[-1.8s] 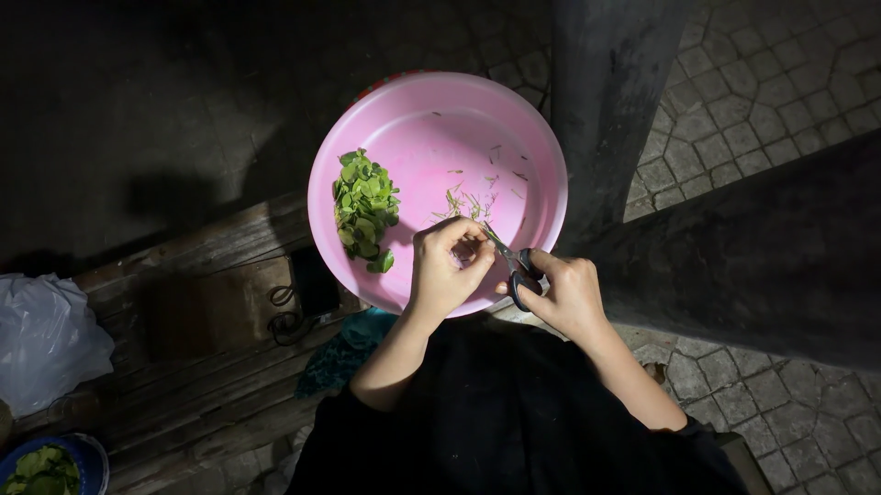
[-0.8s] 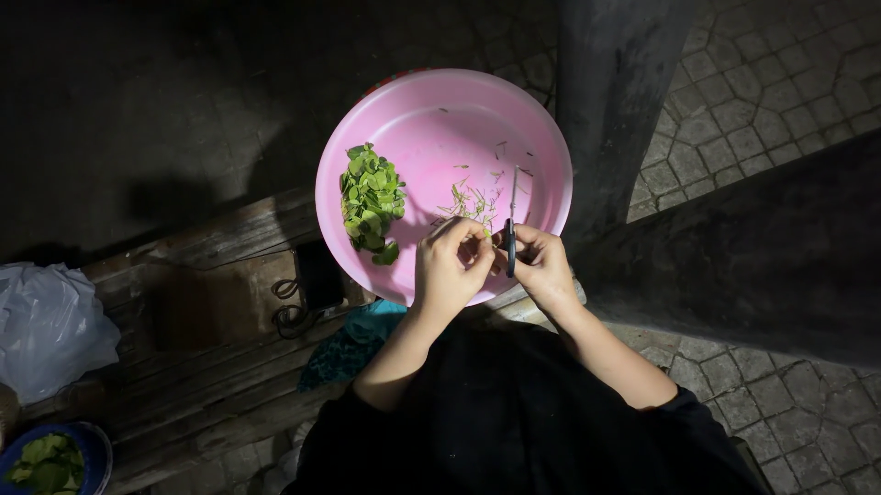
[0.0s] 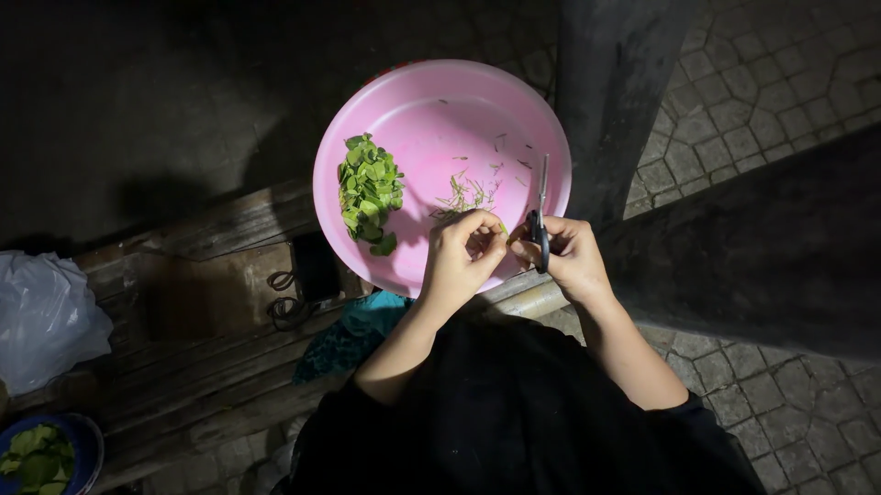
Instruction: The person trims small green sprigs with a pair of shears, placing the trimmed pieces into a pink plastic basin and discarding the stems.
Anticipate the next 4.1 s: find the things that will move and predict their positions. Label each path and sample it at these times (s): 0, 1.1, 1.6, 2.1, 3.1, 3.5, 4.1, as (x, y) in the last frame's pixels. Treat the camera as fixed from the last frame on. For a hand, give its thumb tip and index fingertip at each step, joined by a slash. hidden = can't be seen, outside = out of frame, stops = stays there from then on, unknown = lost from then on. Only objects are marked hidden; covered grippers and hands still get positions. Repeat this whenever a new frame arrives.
black-handled scissors: (538, 223) (627, 196) (549, 223) (552, 243) (530, 212) (515, 229) (496, 239)
left hand: (504, 240)/(502, 236) (340, 191)/(337, 182) (380, 180)/(372, 153) (363, 142)/(361, 136) (354, 223)/(349, 204) (372, 219)/(366, 202) (356, 200)/(358, 179)
right hand: (513, 249)/(516, 244) (618, 195)/(626, 197) (527, 230)/(528, 217) (533, 254)/(533, 243) (510, 235)/(506, 233) (497, 249)/(493, 247) (478, 254)/(478, 252)

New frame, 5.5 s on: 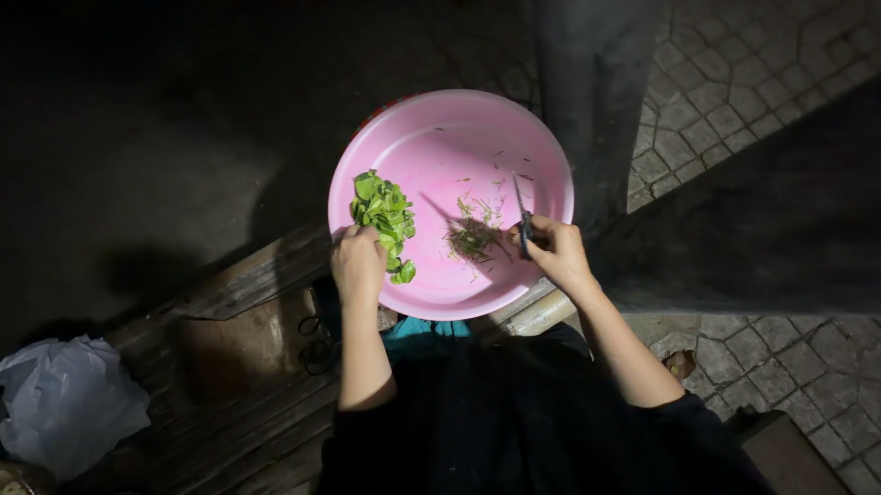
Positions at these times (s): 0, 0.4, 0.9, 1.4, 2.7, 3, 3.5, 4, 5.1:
black-handled scissors: (524, 224) (495, 258) (493, 268) (491, 264) (489, 264) (492, 274) stops
small green leaf: hidden (420, 235) (459, 233) (466, 237) (460, 238) (458, 242) stops
left hand: (376, 245)/(376, 241) (422, 232)/(426, 222) (462, 238)/(457, 222) (468, 242)/(466, 239) (465, 241)/(466, 244) (462, 242)/(464, 241) (468, 246)/(470, 247) stops
right hand: (516, 238)/(516, 231) (495, 278)/(506, 272) (486, 298)/(512, 279) (482, 293)/(508, 276) (489, 288)/(508, 277) (482, 304)/(512, 286) (490, 295)/(517, 282) (484, 303)/(515, 284) (490, 302)/(518, 281)

